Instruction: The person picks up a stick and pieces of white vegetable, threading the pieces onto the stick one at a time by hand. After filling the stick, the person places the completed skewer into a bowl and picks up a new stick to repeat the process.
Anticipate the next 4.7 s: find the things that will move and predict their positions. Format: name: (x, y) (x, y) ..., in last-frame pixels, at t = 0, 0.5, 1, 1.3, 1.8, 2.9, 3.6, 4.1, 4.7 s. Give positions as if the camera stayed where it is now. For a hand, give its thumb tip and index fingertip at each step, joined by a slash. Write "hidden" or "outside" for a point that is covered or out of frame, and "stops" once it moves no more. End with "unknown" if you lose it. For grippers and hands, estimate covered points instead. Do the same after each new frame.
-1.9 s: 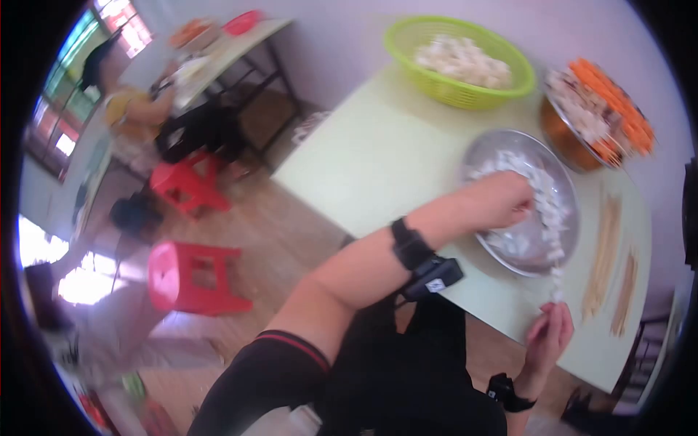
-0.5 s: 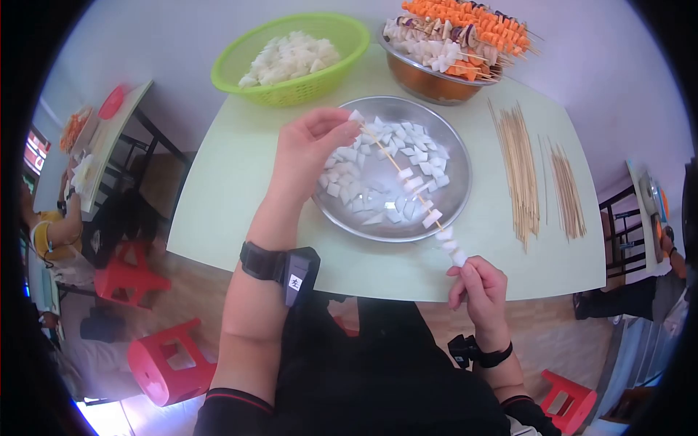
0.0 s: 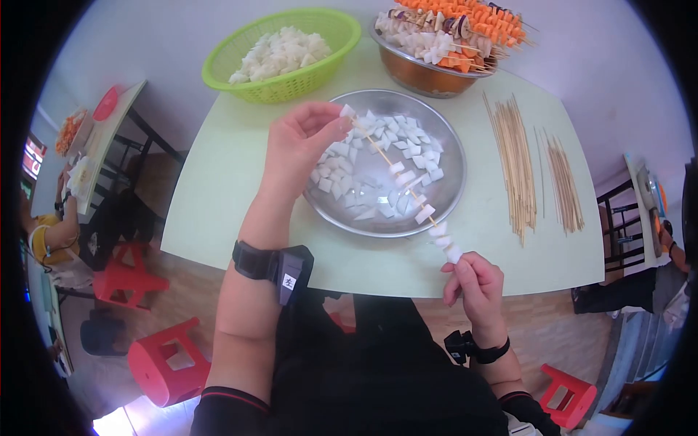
wooden skewer with white vegetable pieces: (408, 187) (409, 187) (418, 186) (404, 196) (397, 187) (385, 174) (383, 178) (381, 172) (386, 167)
white vegetable chunk: (348, 112) (346, 111) (352, 116) (351, 116) (342, 108) (324, 101) (339, 106) (342, 106) (356, 117)
left hand: (345, 123)/(342, 112) (345, 121)/(341, 112) (346, 127)/(344, 114) (347, 128)/(345, 116) (340, 121)/(336, 110) (324, 113)/(319, 106) (339, 119)/(333, 107) (340, 119)/(334, 108) (353, 130)/(348, 116)
right hand: (461, 262)/(445, 270) (460, 263)/(444, 270) (472, 253)/(456, 262) (451, 263)/(441, 265) (439, 260)/(430, 267) (434, 250)/(422, 267) (417, 248)/(400, 262) (423, 247)/(404, 258) (425, 244)/(406, 256)

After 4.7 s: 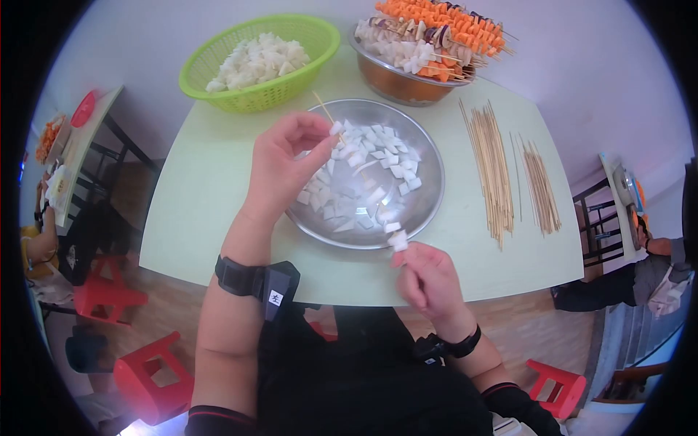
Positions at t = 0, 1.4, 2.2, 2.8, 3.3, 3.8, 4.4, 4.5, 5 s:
wooden skewer with white vegetable pieces: (366, 179) (407, 176) (379, 179) (348, 193) stops
white vegetable chunk: (336, 129) (387, 125) (356, 134) (319, 159) (325, 155) stops
thin white vegetable slice: hidden hidden (317, 142) (292, 110) stops
left hand: (334, 142)/(328, 127) (330, 203)/(338, 194) (316, 146)/(310, 142) (286, 118)/(281, 110) (289, 119)/(284, 109) (291, 119)/(286, 109) (285, 122)/(281, 110) (282, 121)/(278, 109) (287, 123)/(283, 110)
right hand: (407, 255)/(388, 267) (435, 242)/(418, 255) (418, 255)/(399, 270) (404, 269)/(387, 283) (406, 267)/(389, 281) unknown

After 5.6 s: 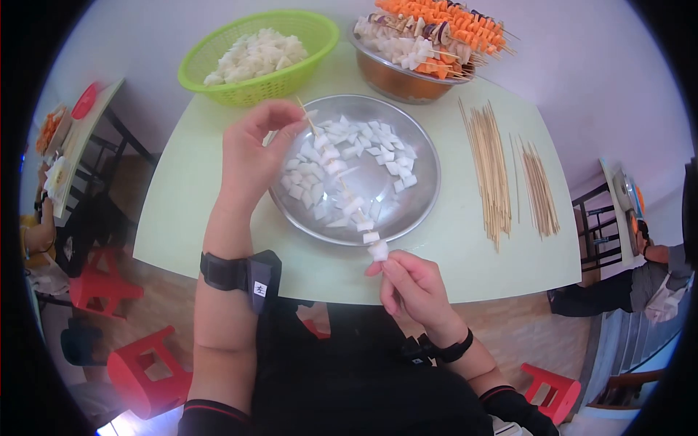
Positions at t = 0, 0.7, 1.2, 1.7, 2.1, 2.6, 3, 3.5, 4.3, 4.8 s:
wooden skewer with white vegetable pieces: (345, 185) (350, 177) (376, 174) (417, 174) (407, 176) (403, 180) (372, 190) (365, 196) stops
white vegetable chunk: (321, 143) (329, 137) (348, 130) (405, 131) (392, 134) (387, 139) (347, 148) (338, 155) stops
thin white vegetable slice: (310, 116) (322, 122) (340, 117) (402, 118) (389, 122) (385, 128) (342, 141) (333, 149) stops
small white vegetable piece: hidden hidden hidden hidden hidden (333, 156) (311, 125) (310, 122) (314, 121) (316, 125)
left hand: (299, 127)/(298, 116) (314, 132)/(310, 124) (320, 135)/(317, 119) (334, 207)/(341, 194) (330, 212)/(335, 203) (329, 169)/(325, 163) (307, 133)/(308, 123) (304, 128)/(304, 120) (308, 129)/(306, 120) (309, 133)/(308, 125)
right hand: (390, 261)/(368, 273) (392, 256)/(371, 269) (409, 251)/(388, 262) (439, 258)/(417, 266) (428, 261)/(408, 269) (431, 264)/(411, 271) (421, 274)/(404, 282) stops

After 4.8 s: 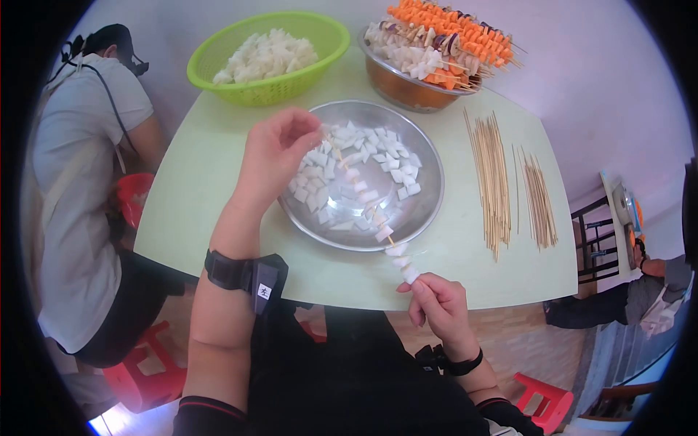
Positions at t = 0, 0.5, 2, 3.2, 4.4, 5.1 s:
wooden skewer with white vegetable pieces: (370, 205) (370, 203) (416, 186) (421, 188) (397, 186) (385, 188)
small white vegetable piece: (325, 130) (327, 134) hidden hidden (367, 124) (350, 130)
white vegetable wedge: hidden hidden (339, 162) (362, 139) (326, 95) (336, 103)
left hand: (318, 138)/(317, 130) (319, 136)/(319, 128) (334, 166)/(329, 162) (358, 148)/(351, 140) (319, 105)/(315, 99) (330, 112)/(322, 105)
right hand: (418, 284)/(400, 291) (421, 276)/(402, 286) (445, 256)/(424, 266) (447, 258)/(429, 264) (432, 266)/(413, 275) (427, 265)/(410, 276)

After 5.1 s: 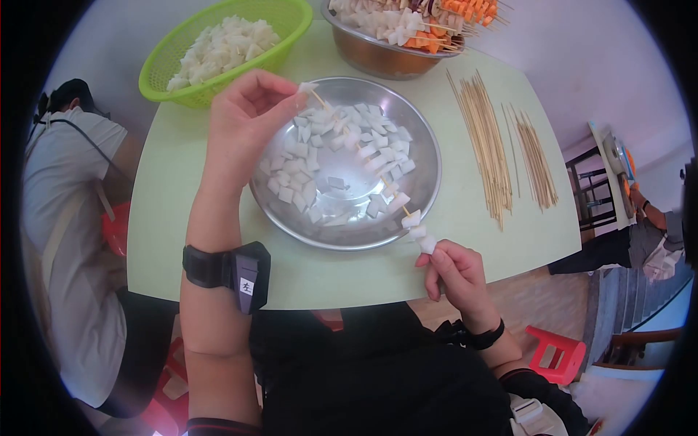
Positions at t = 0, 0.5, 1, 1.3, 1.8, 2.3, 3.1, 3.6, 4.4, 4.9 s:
wooden skewer with white vegetable pieces: (377, 173) (378, 173) (379, 173) (381, 173) (371, 174) (358, 170) (350, 163) (347, 161) (378, 153) (425, 161)
small white vegetable piece: (328, 113) (330, 113) (331, 114) (334, 115) (324, 112) (312, 105) (302, 95) (307, 90) (332, 83) (393, 103)
white vegetable wedge: (308, 87) (310, 87) (310, 88) (316, 90) (307, 81) (297, 72) (287, 65) (300, 71) (328, 68) (386, 91)
left hand: (302, 99)/(291, 92) (303, 100)/(294, 90) (304, 100)/(295, 89) (306, 104)/(301, 91) (298, 98)/(293, 85) (290, 88)/(282, 79) (277, 86)/(270, 72) (287, 89)/(280, 78) (304, 96)/(304, 70) (368, 204)/(376, 193)
right hand: (436, 252)/(419, 265) (437, 253)/(418, 266) (437, 253)/(419, 266) (440, 253)/(420, 268) (441, 251)/(423, 275) (410, 251)/(394, 253) (420, 249)/(403, 271) (406, 252)/(387, 273) (422, 249)/(402, 265) (466, 245)/(446, 257)

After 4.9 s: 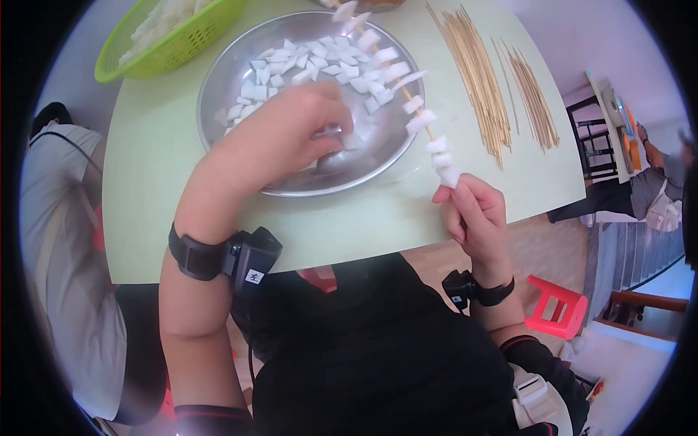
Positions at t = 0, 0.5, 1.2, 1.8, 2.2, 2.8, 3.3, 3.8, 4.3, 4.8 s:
wooden skewer with white vegetable pieces: (401, 85) (394, 90) (384, 97) (363, 109) (362, 110) (362, 112) (363, 110) (337, 105) (337, 98) (325, 105)
white vegetable wedge: (345, 11) (334, 16) (321, 24) (296, 47) (294, 46) (291, 45) (290, 42) (274, 22) (269, 19) (266, 19)
white vegetable piece: (352, 142) (353, 150) (267, 38) (270, 32) (268, 26) (268, 19) (274, 20) (261, 13) (254, 8) (259, 7)
left hand: (336, 142)/(345, 128) (340, 155)/(346, 142) (260, 55)/(250, 40) (269, 50)/(258, 31) (263, 46)/(256, 24) (258, 33)/(253, 18) (264, 33)/(258, 20) (254, 29)/(247, 18) (246, 24)/(238, 14) (244, 28)/(241, 13)

